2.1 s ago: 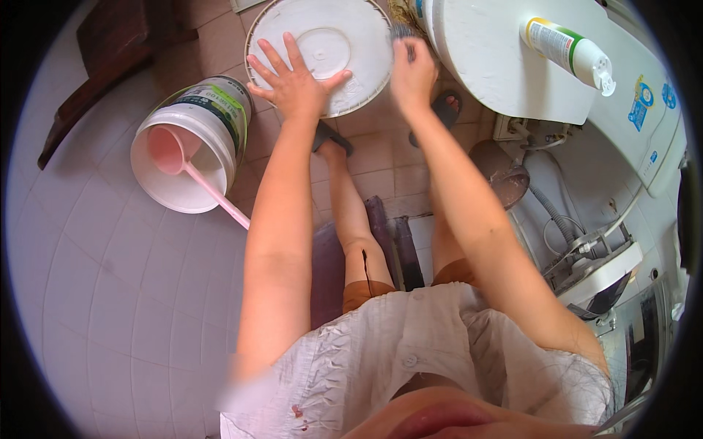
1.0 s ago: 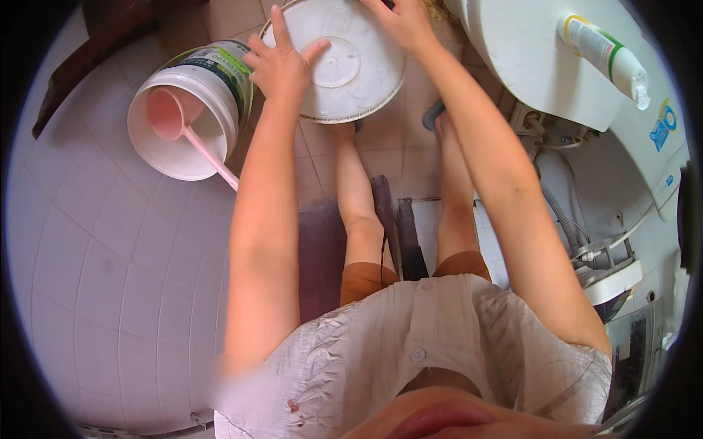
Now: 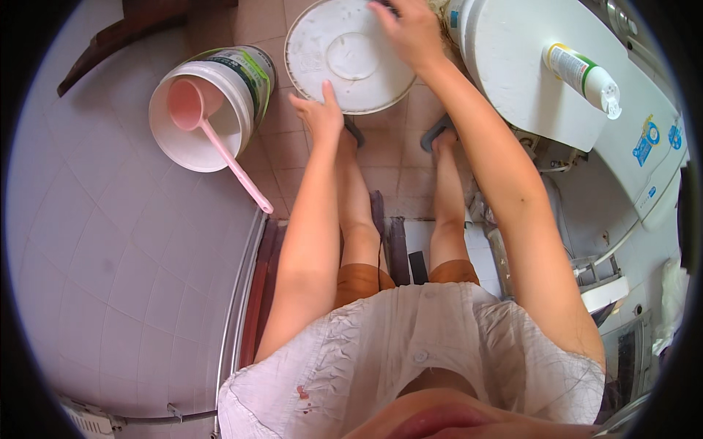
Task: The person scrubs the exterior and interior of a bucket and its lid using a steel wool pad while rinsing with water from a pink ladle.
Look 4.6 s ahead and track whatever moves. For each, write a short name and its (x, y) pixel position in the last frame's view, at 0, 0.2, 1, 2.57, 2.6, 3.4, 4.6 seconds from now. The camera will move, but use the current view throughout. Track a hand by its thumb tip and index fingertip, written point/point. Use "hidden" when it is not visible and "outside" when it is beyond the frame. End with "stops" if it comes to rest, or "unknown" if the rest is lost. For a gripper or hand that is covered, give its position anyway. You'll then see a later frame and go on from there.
white bucket with blue label: (351, 54) (356, 55) (368, 43) stops
steel wool pad: (391, 9) (346, 32) (367, 31) (320, 43) stops
pink long-handled ladle: (199, 115) (199, 115) (199, 115) (199, 115) (199, 115) (209, 115) (211, 131)
left hand: (331, 82)/(284, 91) (329, 68)/(286, 73) (340, 62)/(304, 69) (340, 73)/(305, 78) (337, 79)/(305, 84) (329, 170)/(328, 171) (298, 169)/(297, 168)
right hand: (371, 11)/(374, 1) (347, 59)/(346, 51) (363, 51)/(355, 40) outside outside/(269, 15) (244, 174)/(256, 178) (262, 157)/(275, 167)

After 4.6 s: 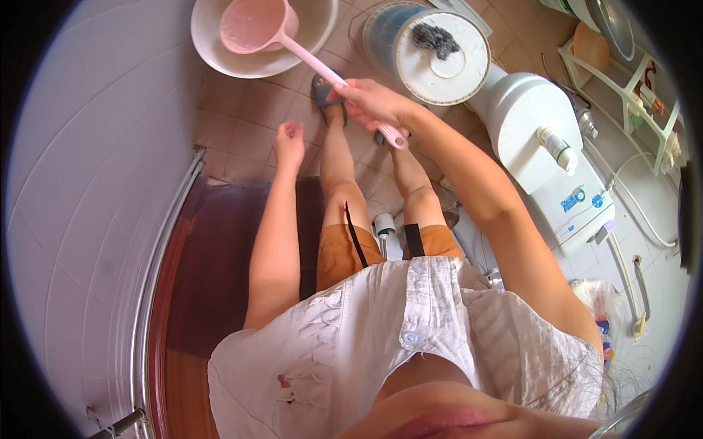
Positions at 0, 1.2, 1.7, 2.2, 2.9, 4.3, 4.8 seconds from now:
steel wool pad: (436, 41) (430, 37) (422, 36) (431, 41) (349, 73) (339, 92) (358, 119)
pink long-handled ladle: (272, 33) (527, 108) (524, 102) (538, 91) (401, 32) (277, 37) (344, 46)
left hand: (301, 123)/(293, 122) (448, 44)/(447, 45) (438, 64)/(443, 39) (424, 47)/(426, 33) (362, 72)/(352, 61) (325, 68)/(342, 58) (373, 115)/(370, 113)
right hand: (336, 87)/(333, 104) (510, 213)/(509, 210) (516, 210)/(522, 200) (523, 201)/(534, 188) (466, 162)/(475, 138) (369, 105)/(348, 114) (424, 43)/(407, 37)

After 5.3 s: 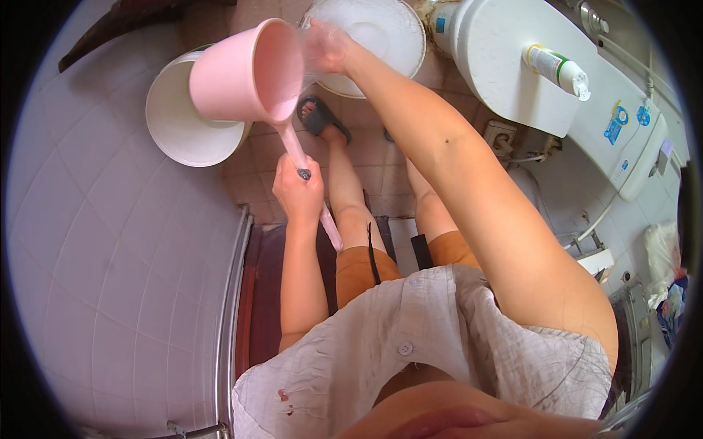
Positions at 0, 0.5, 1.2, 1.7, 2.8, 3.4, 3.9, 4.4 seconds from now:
steel wool pad: (304, 173) (283, 174) (289, 172) (294, 177) (320, 167) (323, 166) (312, 163) (307, 155)
pink long-handled ladle: (261, 90) (232, 85) (240, 92) (245, 106) (266, 111) (273, 119) (257, 102) (258, 88)
left hand: (311, 157)/(305, 159) (285, 157)/(279, 154) (298, 156)/(292, 157) (300, 159)/(295, 160) (324, 148)/(318, 147) (331, 143)/(322, 143) (318, 139)/(310, 139) (316, 132)/(307, 132)
right hand: (305, 22)/(302, 30) (327, 18)/(327, 10) outside unknown

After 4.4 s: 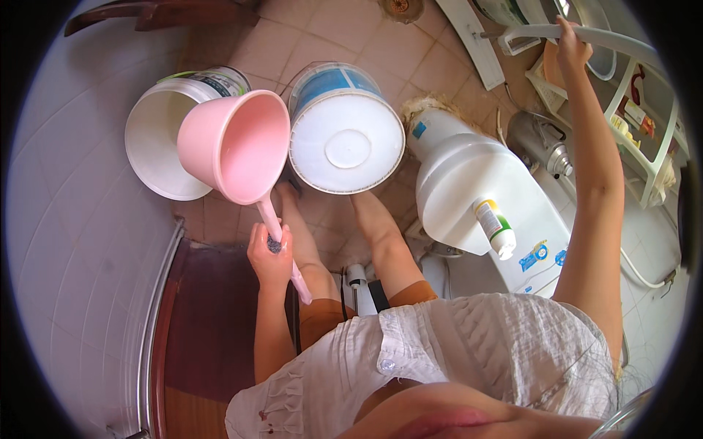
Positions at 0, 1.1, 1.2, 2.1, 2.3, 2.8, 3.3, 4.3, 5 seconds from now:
white bucket with blue label: (345, 132) (345, 132) (345, 132) (346, 140) (354, 136) (361, 123) (354, 127) (362, 107) (341, 137)
steel wool pad: (275, 245) (271, 246) (275, 244) (291, 171) (281, 178) (288, 151) (281, 164) (304, 200) (226, 237)
pink long-handled ladle: (246, 165) (242, 172) (247, 169) (274, 104) (254, 120) (271, 100) (269, 107) (288, 128) (148, 167)
flat mop: (479, 37) (479, 68) (479, 71) (487, 92) stops
left hand: (286, 226)/(278, 224) (282, 231)/(277, 229) (286, 230)/(280, 227) (302, 166)/(296, 160) (294, 171)/(290, 165) (300, 148)/(294, 141) (292, 160)/(287, 155) (316, 190)/(310, 193) (232, 225)/(235, 224)

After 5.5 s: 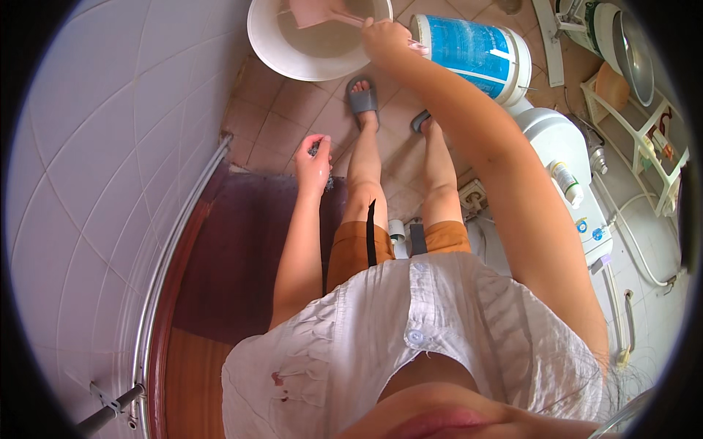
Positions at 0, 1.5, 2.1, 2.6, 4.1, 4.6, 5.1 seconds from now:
white bucket with blue label: (472, 59) (490, 66) (464, 56) (514, 56) (462, 66) (469, 63) (458, 44)
steel wool pad: (315, 150) hidden (485, 72) hidden hidden (442, 59) (415, 63)
pink long-handled ladle: (321, 11) (492, 127) (482, 147) (497, 136) (538, 116) (527, 125) (525, 111)
left hand: (327, 137)/(328, 138) (451, 46)/(453, 37) (499, 91)/(507, 87) (481, 39)/(485, 23) (427, 78)/(410, 64) (451, 70)/(430, 52) (436, 77)/(418, 62)
right hand: (373, 41)/(377, 34) (508, 232)/(494, 220) (500, 235)/(489, 224) (513, 239)/(502, 226) (547, 227)/(549, 211) (535, 237)/(533, 222) (547, 229)/(557, 208)

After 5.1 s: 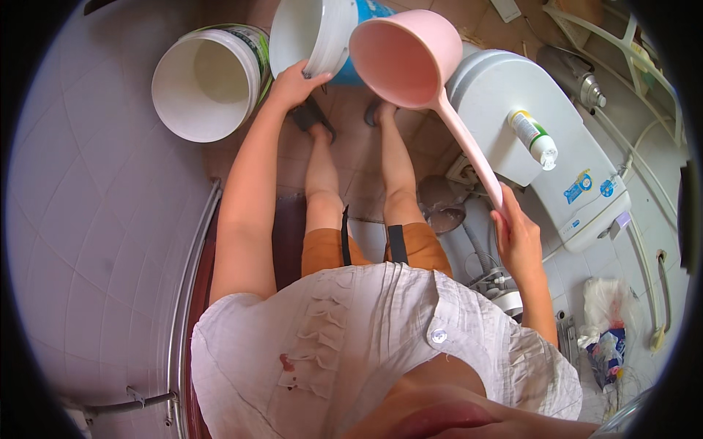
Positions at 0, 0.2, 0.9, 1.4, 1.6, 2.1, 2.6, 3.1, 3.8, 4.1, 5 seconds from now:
white bucket with blue label: (333, 35) (326, 40) (341, 65) (341, 62) (346, 70) (374, 46) (361, 56) (342, 49) stops
steel wool pad: (308, 75) hidden hidden hidden hidden (334, 96) (325, 101) (322, 132) (302, 140) (293, 139) (346, 49)
pink long-handled ladle: (417, 75) (417, 56) (435, 62) (441, 68) (444, 61) (491, 50) (336, 43) (211, 88) (208, 97) (192, 108) (426, 51)
left hand: (330, 79)/(316, 69) (336, 82)/(321, 77) (348, 101)/(347, 91) (373, 76)/(375, 72) (368, 91)/(367, 87) (349, 97)/(338, 87) (330, 100)/(325, 84) (332, 128)/(322, 122) (311, 132)/(308, 133) (299, 130)/(298, 132) (346, 32)/(345, 32)
right hand: (495, 212)/(503, 183) (493, 200)/(500, 168) (500, 206)/(508, 176) (515, 208)/(521, 180) (510, 211)/(516, 182) (514, 204)/(527, 175) (452, 182)/(447, 152) (282, 95)/(277, 82) (253, 103)/(260, 109) (281, 140)/(279, 134) (487, 205)/(495, 178)

